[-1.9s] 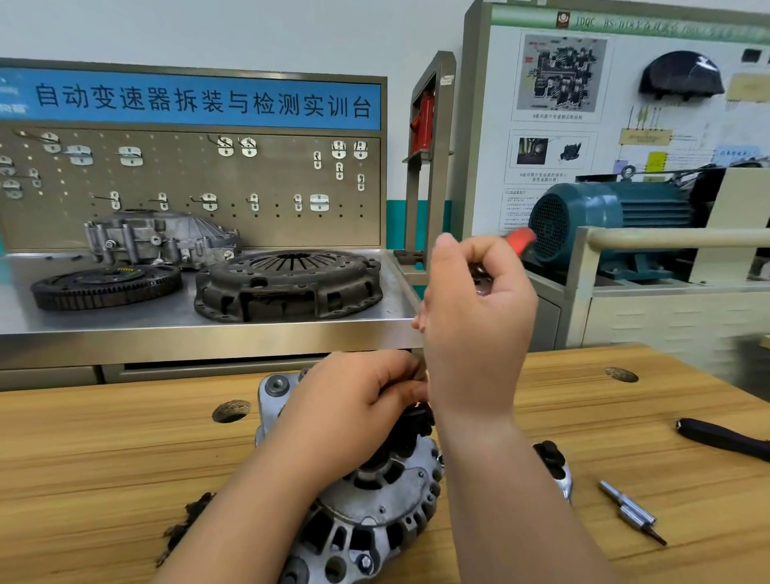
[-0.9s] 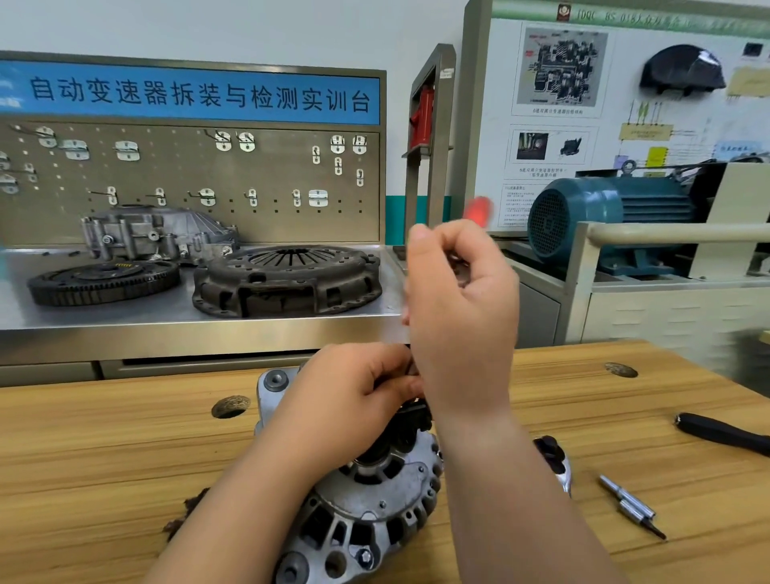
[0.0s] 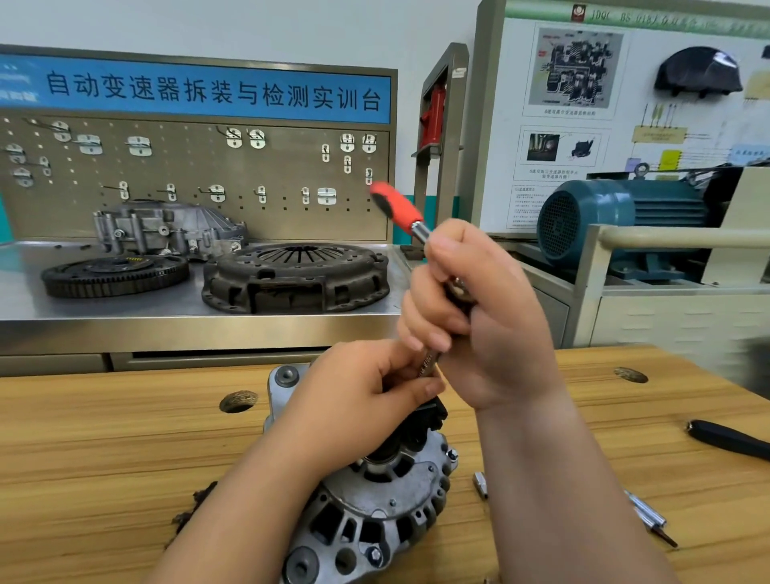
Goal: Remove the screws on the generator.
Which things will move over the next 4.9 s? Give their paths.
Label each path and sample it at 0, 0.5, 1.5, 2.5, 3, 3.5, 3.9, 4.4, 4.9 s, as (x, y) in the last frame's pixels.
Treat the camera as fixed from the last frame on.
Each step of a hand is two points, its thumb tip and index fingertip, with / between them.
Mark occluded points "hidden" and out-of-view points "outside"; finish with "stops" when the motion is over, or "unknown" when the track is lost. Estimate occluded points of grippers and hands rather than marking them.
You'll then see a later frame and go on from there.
red-handled ratchet wrench with extension: (409, 219) (439, 214) (512, 221) (524, 226) (506, 217) (528, 228) (415, 215) (408, 214) (421, 217)
left hand: (439, 380)/(421, 396) (443, 374)/(423, 391) (432, 372)/(436, 384) (430, 371)/(434, 386) (436, 374)/(434, 385) (441, 372)/(438, 387) (438, 376)/(426, 397) (443, 376)/(429, 402) (442, 376)/(433, 402)
right hand: (423, 249)/(445, 281) (423, 243)/(440, 279) (443, 240)/(444, 289) (440, 236)/(440, 285) (438, 240)/(441, 286) (452, 238)/(451, 285) (421, 244)/(439, 285) (429, 248)/(449, 287) (426, 242)/(447, 283)

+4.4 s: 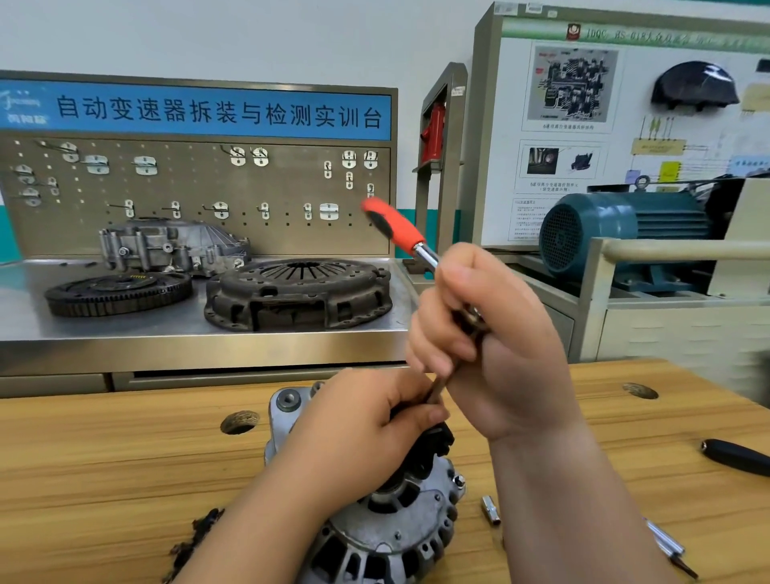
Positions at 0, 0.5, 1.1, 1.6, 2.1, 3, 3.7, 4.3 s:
red-handled ratchet wrench with extension: (410, 238) (424, 240) (524, 245) (444, 240) (446, 239) (403, 247) (533, 248) (528, 246)
left hand: (448, 400)/(435, 428) (447, 400)/(439, 428) (443, 401)/(440, 411) (441, 402)/(444, 412) (445, 400)/(423, 426) (446, 408)/(427, 423) (438, 401)/(434, 414) (445, 398)/(439, 411)
right hand: (433, 272)/(453, 312) (430, 265)/(452, 308) (458, 259)/(453, 305) (457, 261)/(462, 307) (447, 268)/(456, 308) (441, 284)/(469, 311) (452, 264)/(454, 311) (456, 259)/(463, 306)

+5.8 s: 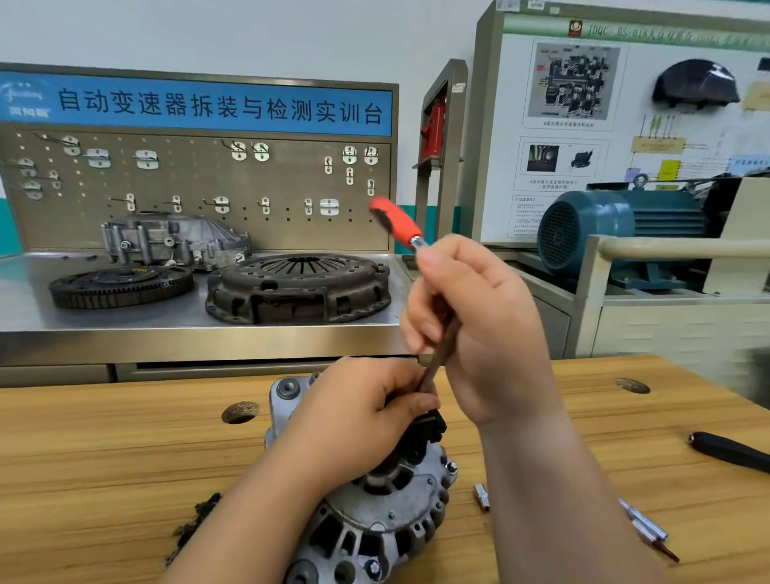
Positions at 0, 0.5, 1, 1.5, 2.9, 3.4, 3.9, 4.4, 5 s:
red-handled ratchet wrench with extension: (409, 232) (417, 232) (397, 238) (415, 232) (403, 239) (427, 232) (422, 234) (453, 231) (389, 252)
left hand: (437, 390)/(430, 401) (438, 393)/(427, 414) (440, 391)/(431, 413) (441, 395)/(430, 417) (444, 398)/(424, 422) (447, 393)/(419, 414) (446, 393)/(426, 418) stops
right hand: (428, 260)/(445, 302) (426, 264)/(444, 300) (418, 265)/(441, 301) (419, 267)/(443, 306) (428, 268)/(459, 298) (432, 265)/(456, 297) (423, 272)/(453, 304) (432, 269)/(459, 299) (422, 281)/(457, 303)

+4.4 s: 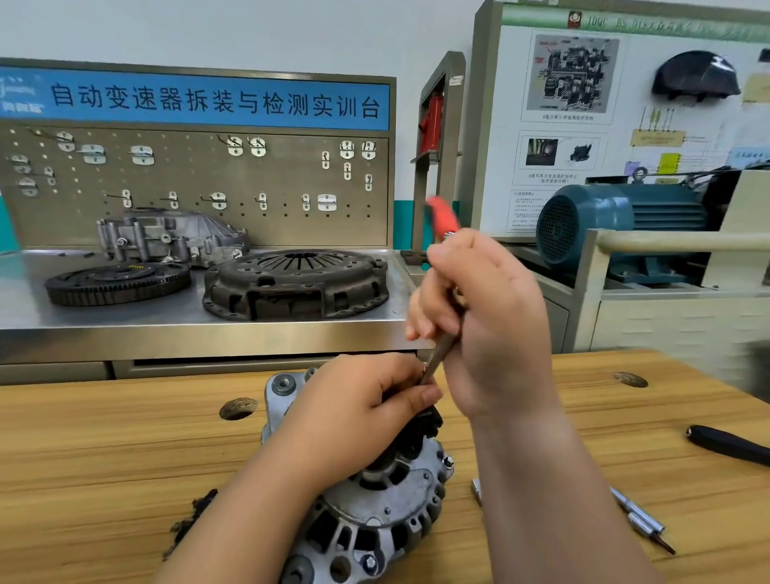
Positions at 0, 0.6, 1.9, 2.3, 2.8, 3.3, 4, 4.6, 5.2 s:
red-handled ratchet wrench with extension: (446, 224) (382, 246) (513, 237) (537, 246) (550, 251) (548, 253) (347, 195) (230, 225) (274, 245)
small metal screw: hidden hidden hidden hidden hidden hidden (405, 409) (399, 414) (420, 393)
left hand: (440, 384)/(428, 409) (438, 389)/(427, 414) (441, 383)/(432, 392) (435, 379)/(430, 388) (430, 380)/(421, 391) (435, 384)/(426, 393) (374, 336)/(393, 348) (360, 322)/(373, 341) (375, 348)/(389, 369)
right hand: (426, 263)/(453, 293) (416, 274)/(450, 297) (449, 251)/(457, 289) (460, 248)/(462, 290) (454, 244)/(454, 285) (472, 246)/(467, 286) (439, 269)/(432, 288) (395, 398)/(414, 399) (410, 373)/(423, 380)

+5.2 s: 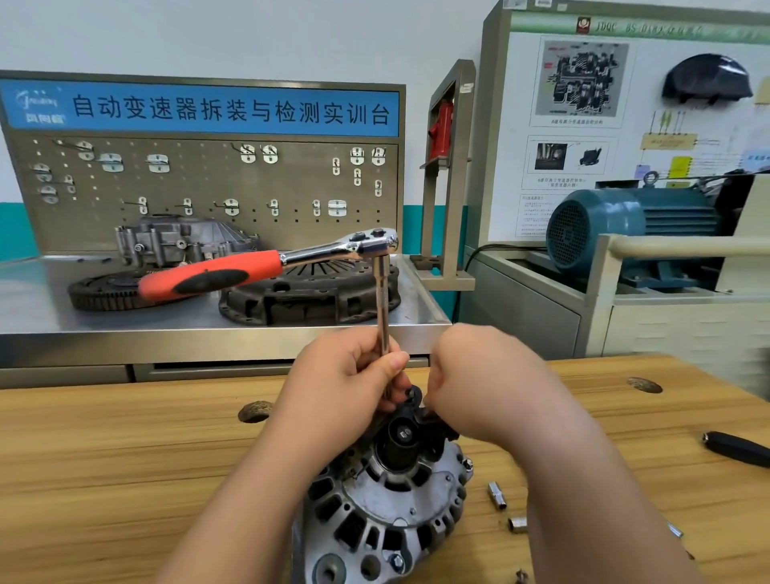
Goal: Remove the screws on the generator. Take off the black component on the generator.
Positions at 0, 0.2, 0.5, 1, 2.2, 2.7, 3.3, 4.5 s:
red-handled ratchet wrench with extension: (301, 255) (300, 259) (292, 255) (292, 256) outside (107, 311) (446, 279) (648, 268)
black regulator and brush holder: (403, 431) (403, 431) (403, 431) (403, 431) outside outside outside outside
small metal screw: (443, 398) (452, 390) (544, 569) outside stops
left hand: (396, 354)/(412, 375) (396, 354)/(409, 373) (393, 349)/(404, 369) (392, 351)/(405, 368) (220, 302)/(253, 316) (234, 447)/(252, 467) (418, 465)/(432, 501) (346, 548)/(316, 433)
right hand: (430, 378)/(445, 386) (452, 386)/(468, 397) (533, 542)/(530, 537) (490, 512)/(483, 483) outside outside (556, 234)/(506, 227) (626, 265)/(600, 273)

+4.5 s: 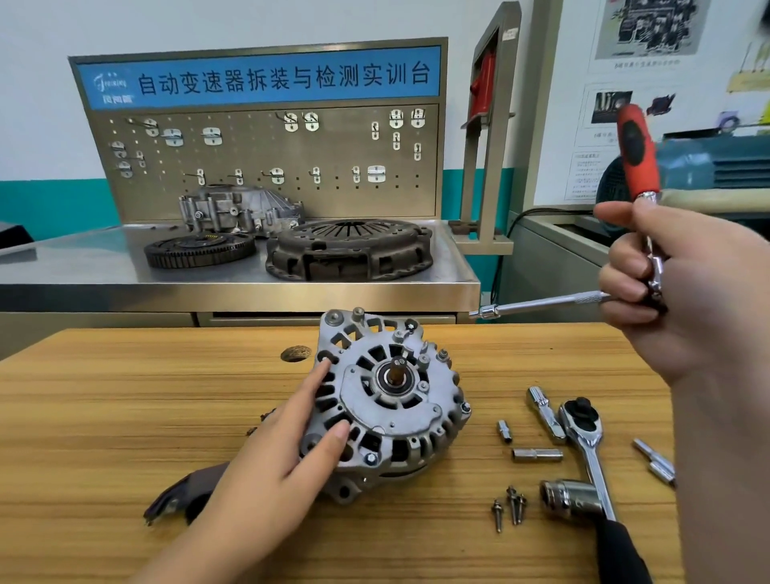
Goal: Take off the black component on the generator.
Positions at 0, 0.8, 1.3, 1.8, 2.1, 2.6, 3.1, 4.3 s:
red-handled ratchet wrench with extension: (647, 202) (579, 213) (533, 227) (499, 215) (419, 210) (430, 206) (451, 200) (451, 188)
silver generator: (387, 397) (366, 395) (365, 395) (366, 394) (364, 393) (369, 400) (367, 401) (379, 416)
left hand: (350, 433)/(332, 352) (290, 383)/(303, 360) (285, 385)/(299, 361) (283, 385)/(302, 357) (288, 388)/(299, 359) (317, 413)/(310, 365) (314, 415)/(307, 368) (426, 347)/(429, 314)
right hand: (628, 202)/(597, 210) (565, 219)/(536, 233) (525, 234)/(498, 249) (489, 231)/(466, 252) (414, 233)/(390, 250) (434, 236)/(420, 246) (448, 222)/(432, 234) (454, 238)/(432, 215)

